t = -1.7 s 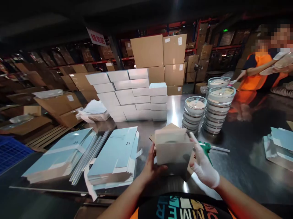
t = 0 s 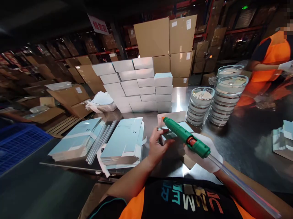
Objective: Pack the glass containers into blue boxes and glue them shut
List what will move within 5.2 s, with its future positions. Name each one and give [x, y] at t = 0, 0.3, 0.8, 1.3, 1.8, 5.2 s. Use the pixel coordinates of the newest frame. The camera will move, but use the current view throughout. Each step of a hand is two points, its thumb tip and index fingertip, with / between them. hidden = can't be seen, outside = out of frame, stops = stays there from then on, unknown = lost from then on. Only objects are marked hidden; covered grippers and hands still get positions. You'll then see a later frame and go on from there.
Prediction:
green hot glue gun: [188, 139] [191, 138] [199, 138] [199, 138] [199, 138] hidden
light blue box: [174, 140] [173, 140] [176, 143] [172, 145] [170, 141] [164, 70]
light blue box: [124, 137] [124, 137] [124, 137] [124, 137] [124, 137] [159, 140]
left hand: [173, 139]/[168, 131] [167, 136]/[164, 130] [167, 135]/[165, 130] [167, 139]/[166, 135] [158, 139]/[151, 123] [149, 131]/[147, 126]

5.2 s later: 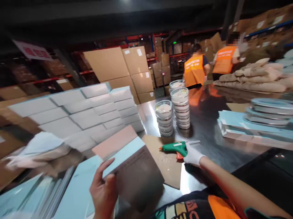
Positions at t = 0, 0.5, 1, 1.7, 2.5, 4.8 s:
green hot glue gun: hidden hidden [166, 133] [174, 146] stops
light blue box: [131, 170] [139, 164] [140, 160] [151, 167] [143, 160] [145, 160]
left hand: [112, 169]/[111, 160] [127, 156]/[125, 149] [133, 157]/[128, 150] [134, 159]/[136, 151] [142, 172]/[138, 138] [136, 175]/[127, 156]

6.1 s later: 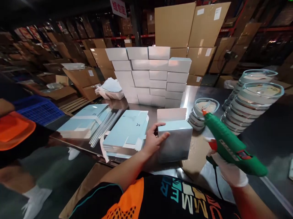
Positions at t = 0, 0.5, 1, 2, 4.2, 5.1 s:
green hot glue gun: hidden [200, 133] [206, 147] [212, 147] stops
light blue box: [174, 137] [174, 135] [177, 140] [171, 141] [181, 53] [184, 53]
left hand: [169, 132]/[165, 125] [176, 138]/[170, 128] [166, 131]/[164, 126] [172, 142]/[175, 137] [168, 150]/[169, 140] [121, 120]/[115, 119]

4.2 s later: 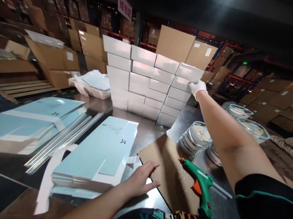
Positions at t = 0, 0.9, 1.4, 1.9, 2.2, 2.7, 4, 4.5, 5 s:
green hot glue gun: [199, 177] [199, 177] [199, 177] [199, 177] [199, 177] [199, 177] [206, 189] [205, 172] [230, 201]
light blue box: [101, 149] [112, 142] [186, 172] [203, 181] [199, 189] [189, 190] [214, 183] [212, 211] [216, 210]
left hand: [159, 184]/[160, 166] [100, 134]/[89, 129] unknown
right hand: [190, 82]/[192, 82] [185, 179]/[179, 168] [207, 177]/[188, 156] [227, 195]/[192, 160] [222, 185]/[192, 164] [217, 172]/[212, 152] [196, 192]/[198, 191] [206, 171]/[196, 176] [208, 168]/[196, 149]

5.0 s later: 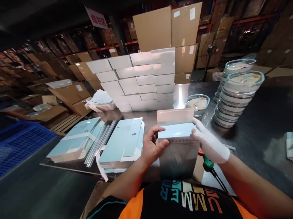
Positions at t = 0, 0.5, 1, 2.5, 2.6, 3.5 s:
light blue box: [178, 145] [172, 145] [169, 139] [172, 122] [170, 125] [174, 140]
round glass container: [197, 103] [197, 103] [197, 103] [230, 86] [232, 101] [173, 131]
left hand: [167, 140]/[162, 130] [166, 143]/[164, 133] [170, 152]/[167, 139] [163, 143]/[154, 127] [162, 145]/[153, 129] [168, 157]/[162, 139]
right hand: [187, 126]/[182, 118] [185, 143]/[182, 134] [177, 148]/[173, 132] [252, 84]/[247, 82] [258, 95]/[252, 91] [201, 141]/[202, 118]

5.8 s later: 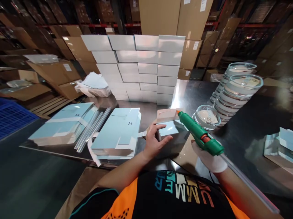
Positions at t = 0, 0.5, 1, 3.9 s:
light blue box: [169, 131] [169, 134] [166, 138] [178, 98]
left hand: [171, 136]/[165, 127] [168, 134]/[162, 126] [160, 130]/[156, 124] [110, 125]/[98, 125]

